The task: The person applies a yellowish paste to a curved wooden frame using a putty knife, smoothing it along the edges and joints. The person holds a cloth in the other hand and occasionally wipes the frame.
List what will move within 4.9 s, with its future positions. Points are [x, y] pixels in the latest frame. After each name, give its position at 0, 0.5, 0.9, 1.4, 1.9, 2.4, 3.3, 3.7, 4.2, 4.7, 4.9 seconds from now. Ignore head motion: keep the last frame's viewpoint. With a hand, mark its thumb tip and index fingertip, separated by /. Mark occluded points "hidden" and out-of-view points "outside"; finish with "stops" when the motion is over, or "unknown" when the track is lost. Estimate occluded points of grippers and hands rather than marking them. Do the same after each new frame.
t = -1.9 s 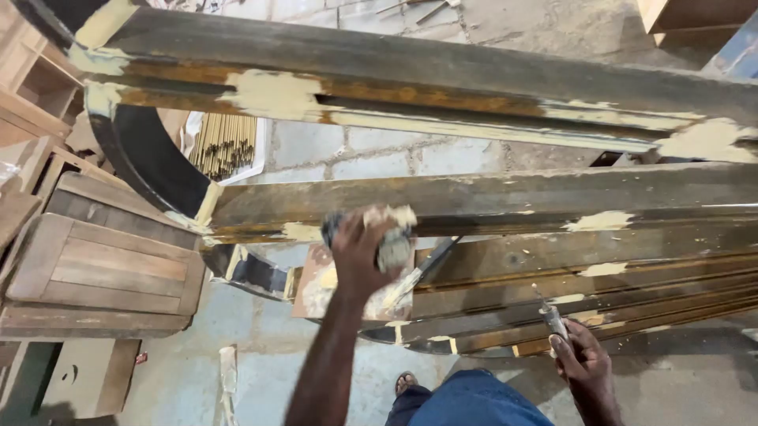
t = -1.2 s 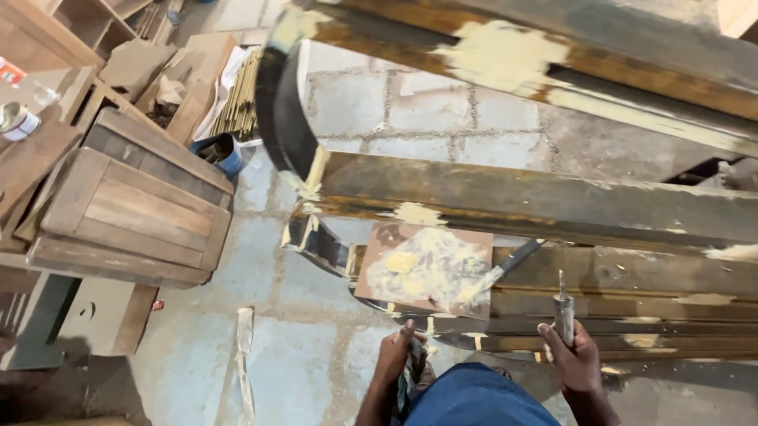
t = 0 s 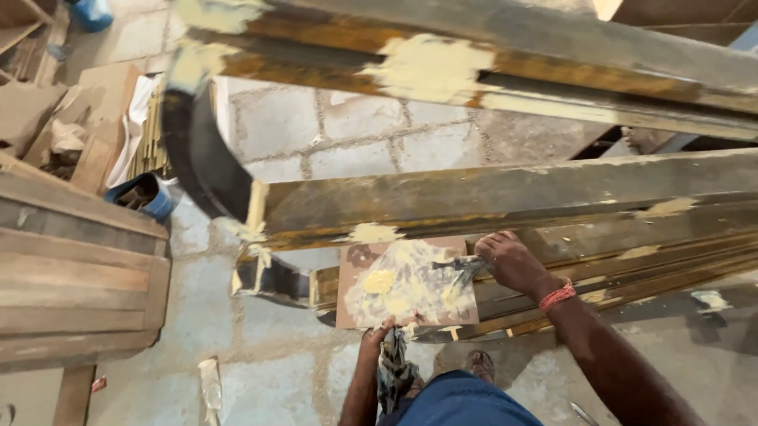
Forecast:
stained patterned cloth: [394, 364] [484, 345] [521, 334] [480, 363] [421, 380] [331, 379] [385, 351] [365, 353] outside [312, 408] [273, 368]
narrow scraper with gray handle: [471, 262] [555, 264] [587, 238] [589, 247] [587, 259] [553, 300] [513, 357] [522, 374] [519, 383] [481, 356] [465, 347]
putty mixing board: [406, 283] [522, 270] [562, 262] [550, 274] [576, 256] stops
long black putty knife: [468, 276] [559, 266] [631, 238] [597, 253] [618, 245] [641, 235] stops
left hand: [390, 319]/[398, 327] [487, 307]/[498, 318] [519, 291]/[515, 302] [471, 330]/[474, 334] [410, 345]/[408, 346] [367, 329]/[333, 294] [376, 316]/[332, 302] [366, 319]/[330, 292] [354, 419]/[357, 416] [315, 387]/[313, 399] [268, 337]/[266, 341]
right hand: [489, 262]/[479, 250] [571, 266]/[562, 256] [606, 240]/[595, 231] [591, 261]/[596, 247] [596, 282]/[602, 257] [565, 317]/[567, 292] [529, 374]/[522, 347] [531, 389]/[529, 364] [531, 398]/[532, 375] [484, 383]/[491, 344] [456, 364]/[470, 334]

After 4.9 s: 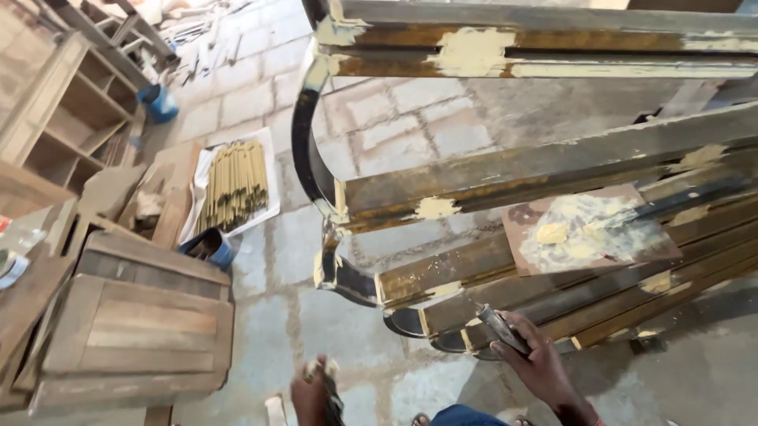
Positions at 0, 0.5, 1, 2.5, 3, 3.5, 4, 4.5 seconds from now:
stained patterned cloth: [328, 388] [332, 243] [361, 277] [320, 203] stops
narrow scraper with gray handle: [500, 328] [500, 298] [484, 265] [481, 210] [503, 223] [474, 216] [463, 199] [465, 200]
left hand: [321, 357]/[319, 365] [339, 243]/[324, 224] [423, 259]/[404, 207] [327, 188]/[302, 194] [325, 189]/[301, 194] [324, 191]/[299, 190] [322, 189]/[298, 187] [323, 196]/[296, 187]
right hand: [495, 345]/[502, 315] [502, 318]/[507, 296] [489, 281]/[489, 261] [501, 231]/[489, 210] [507, 241]/[513, 217] [482, 241]/[480, 215] [479, 221]/[473, 198] [486, 215]/[469, 194]

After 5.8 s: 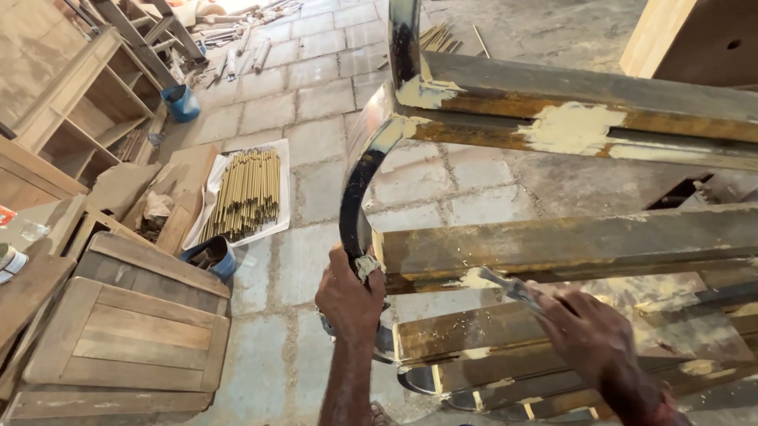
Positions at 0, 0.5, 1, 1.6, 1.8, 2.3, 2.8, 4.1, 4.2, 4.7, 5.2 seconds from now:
stained patterned cloth: [366, 266] [361, 265] [357, 265] [350, 266] [348, 263] [351, 262] [352, 263] [348, 255] [348, 257] stops
narrow scraper with gray handle: [519, 291] [528, 270] [656, 171] [659, 153] [630, 156] [678, 164] [647, 149] [631, 163] [623, 158] [605, 166] [626, 158]
left hand: [374, 262]/[346, 246] [370, 256]/[344, 248] [367, 258]/[339, 252] [357, 251]/[332, 253] [356, 250]/[332, 248] [360, 249]/[333, 244] [358, 248]/[333, 247] stops
right hand: [535, 319]/[525, 287] [535, 293]/[540, 265] [670, 197]/[680, 155] [680, 186]/[663, 136] [644, 187]/[640, 149] [690, 197]/[693, 151] [671, 184]/[660, 145] [638, 192]/[646, 155] [634, 184]/[646, 140] [605, 196]/[619, 163] [639, 183]/[644, 140]

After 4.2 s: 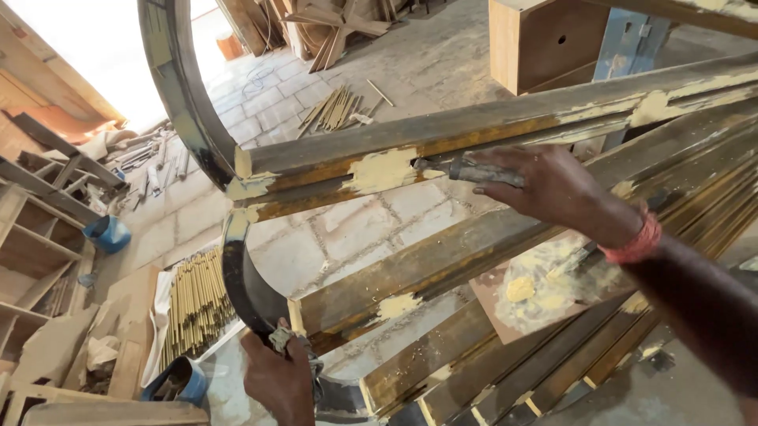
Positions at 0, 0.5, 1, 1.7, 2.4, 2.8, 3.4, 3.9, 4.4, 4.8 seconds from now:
stained patterned cloth: [282, 338] [284, 338] [281, 344] [282, 346] [286, 343] [284, 345] [293, 340] [289, 352] [289, 341] [280, 328]
narrow scraper with gray handle: [469, 172] [464, 179] [467, 172] [460, 182] [467, 183] [480, 176] [480, 187] [441, 207] [433, 197] [427, 203]
left hand: [287, 323]/[262, 336] [285, 326]/[260, 336] [286, 327]/[260, 338] [286, 325]/[264, 337] [289, 329]/[260, 338] [288, 327]/[264, 337] [295, 327]/[267, 333] [311, 334]/[275, 303] [317, 344]/[284, 285] [308, 331]/[278, 276]
right hand: [485, 189]/[479, 152] [473, 204]/[474, 174] [485, 189]/[474, 154] [474, 200]/[468, 183] [480, 205]/[475, 179] [497, 195]/[492, 162] [495, 210]/[491, 186] [468, 243]/[444, 201] [454, 229]/[483, 192] [443, 222]/[443, 198]

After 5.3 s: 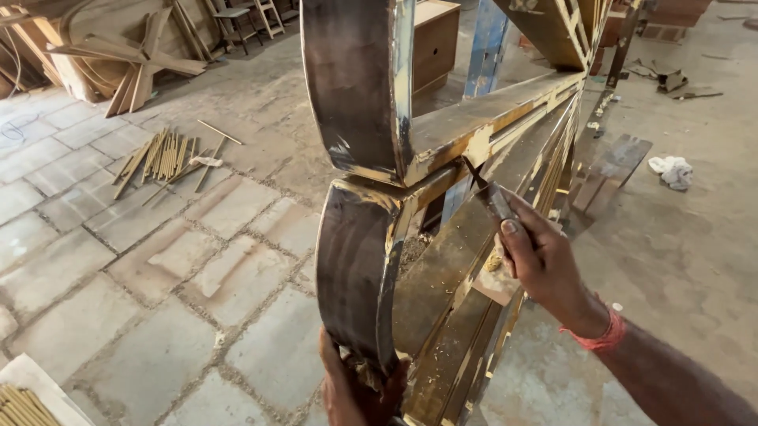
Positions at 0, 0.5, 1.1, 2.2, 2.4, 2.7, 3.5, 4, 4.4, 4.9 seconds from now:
stained patterned cloth: [365, 369] [364, 378] [365, 384] [370, 380] [369, 379] [369, 381] [376, 371] [383, 375] [419, 365] [405, 350]
narrow scraper with gray handle: [495, 204] [499, 214] [499, 226] [502, 204] [503, 202] [498, 207] [492, 204] [496, 183] [503, 167] [492, 158]
left hand: [401, 366]/[323, 322] [402, 366]/[326, 321] [406, 371]/[327, 325] [404, 362]/[330, 326] [403, 363]/[324, 324] [405, 363]/[323, 326] [412, 359]/[334, 316] [417, 360]/[337, 327] [429, 331]/[356, 325] [410, 326]/[357, 316]
right hand: [510, 231]/[501, 196] [510, 242]/[510, 209] [502, 253]/[509, 223] [500, 229]/[517, 197] [502, 224]/[514, 199] [499, 233]/[513, 211] [511, 226]/[509, 189] [532, 203]/[510, 173] [538, 183]/[506, 171] [515, 169]/[493, 148]

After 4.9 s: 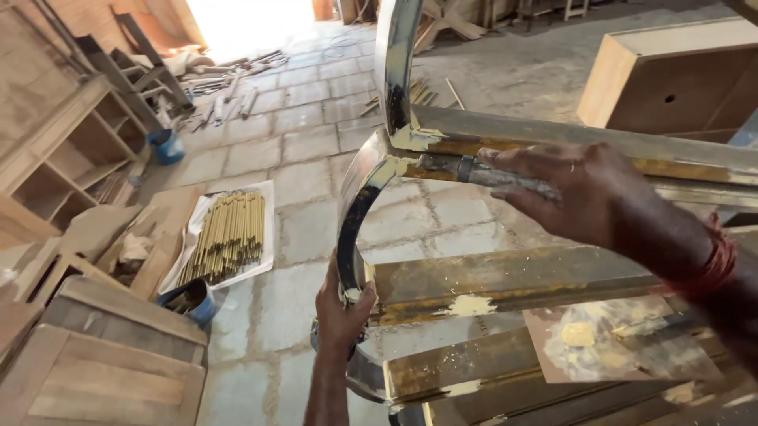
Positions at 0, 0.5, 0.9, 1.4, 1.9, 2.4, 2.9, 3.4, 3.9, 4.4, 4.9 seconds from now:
narrow scraper with gray handle: [483, 173] [496, 173] [498, 171] [472, 169] [477, 170] [489, 195] [488, 173] [464, 166] [424, 187] [431, 165] [542, 147]
left hand: [371, 285]/[337, 247] [370, 284]/[351, 262] [367, 281]/[353, 259] [368, 280]/[354, 262] [369, 280]/[356, 260] [366, 280]/[348, 256] [367, 281]/[340, 251] [368, 280]/[338, 249] stops
right hand: [503, 197]/[494, 165] [523, 201]/[495, 162] [526, 197]/[513, 163] [494, 197]/[484, 162] [502, 196]/[493, 157] [509, 217]/[482, 184] [503, 200]/[493, 164] [482, 189]/[474, 157] [435, 217]/[425, 175] [448, 186]/[439, 151] [560, 185]/[555, 142]

